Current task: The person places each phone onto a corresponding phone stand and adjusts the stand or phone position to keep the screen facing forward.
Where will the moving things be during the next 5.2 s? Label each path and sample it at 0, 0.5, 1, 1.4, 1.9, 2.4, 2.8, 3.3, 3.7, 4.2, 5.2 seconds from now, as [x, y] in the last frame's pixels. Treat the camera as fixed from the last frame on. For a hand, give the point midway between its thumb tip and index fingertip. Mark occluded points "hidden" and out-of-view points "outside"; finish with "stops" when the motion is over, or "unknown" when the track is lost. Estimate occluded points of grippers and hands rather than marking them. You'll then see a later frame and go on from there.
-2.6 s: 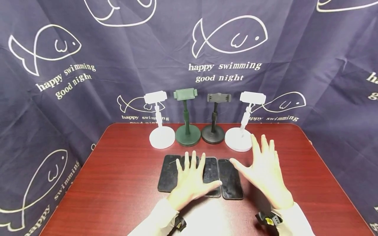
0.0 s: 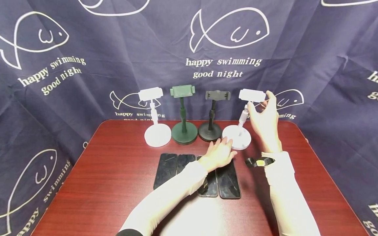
white phone stand: [243, 119] [242, 119] [243, 120] [244, 122] [244, 124] stops
left hand: [238, 147] [240, 149] [239, 151] [240, 154] [239, 158] [240, 162] [240, 162] [240, 164] [240, 165] [235, 163] [232, 158]
right hand: [263, 96] [265, 94] [265, 94] [265, 99] [267, 102] [267, 103] [267, 104] [267, 105] [266, 105] [265, 114] [257, 159]

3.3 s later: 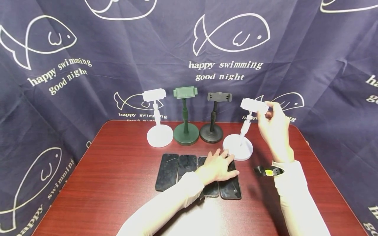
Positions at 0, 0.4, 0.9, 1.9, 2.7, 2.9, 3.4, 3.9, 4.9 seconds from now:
left hand: [241, 165] [241, 166] [236, 164] [233, 159] [233, 166] [232, 165] [228, 166] [228, 165] [230, 160]
right hand: [268, 107] [267, 107] [266, 116] [257, 160] [244, 189] [243, 189] [236, 188] [236, 191] [238, 192]

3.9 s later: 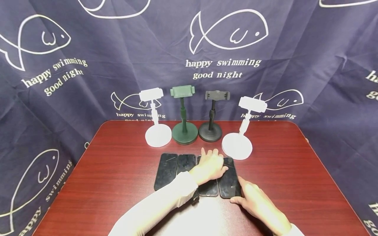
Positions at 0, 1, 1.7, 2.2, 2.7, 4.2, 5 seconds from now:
black smartphone: [228, 178] [229, 180] [231, 174] [230, 170] [235, 160] [238, 151] [244, 139]
left hand: [227, 164] [228, 159] [231, 154] [234, 147] [234, 143] [232, 149] [236, 138]
right hand: [235, 190] [237, 192] [237, 185] [235, 183] [241, 175] [246, 159] [252, 147]

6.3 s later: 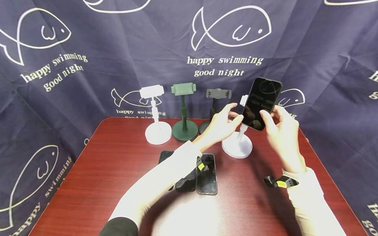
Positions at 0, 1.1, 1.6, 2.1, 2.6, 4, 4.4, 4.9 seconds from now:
left hand: [245, 111] [249, 99] [253, 96] [253, 97] stops
right hand: [268, 111] [268, 107] [268, 106] [266, 103] [265, 102] [271, 107] stops

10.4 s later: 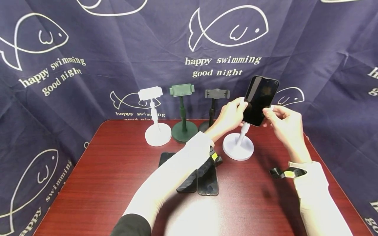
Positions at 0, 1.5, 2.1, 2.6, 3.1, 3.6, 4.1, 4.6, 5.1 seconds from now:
left hand: [251, 102] [253, 101] [253, 103] [251, 113] [244, 122] [228, 126] [215, 123] [211, 110] [210, 99]
right hand: [268, 111] [269, 110] [270, 111] [268, 118] [257, 130] [240, 136] [230, 133] [223, 134] [220, 133]

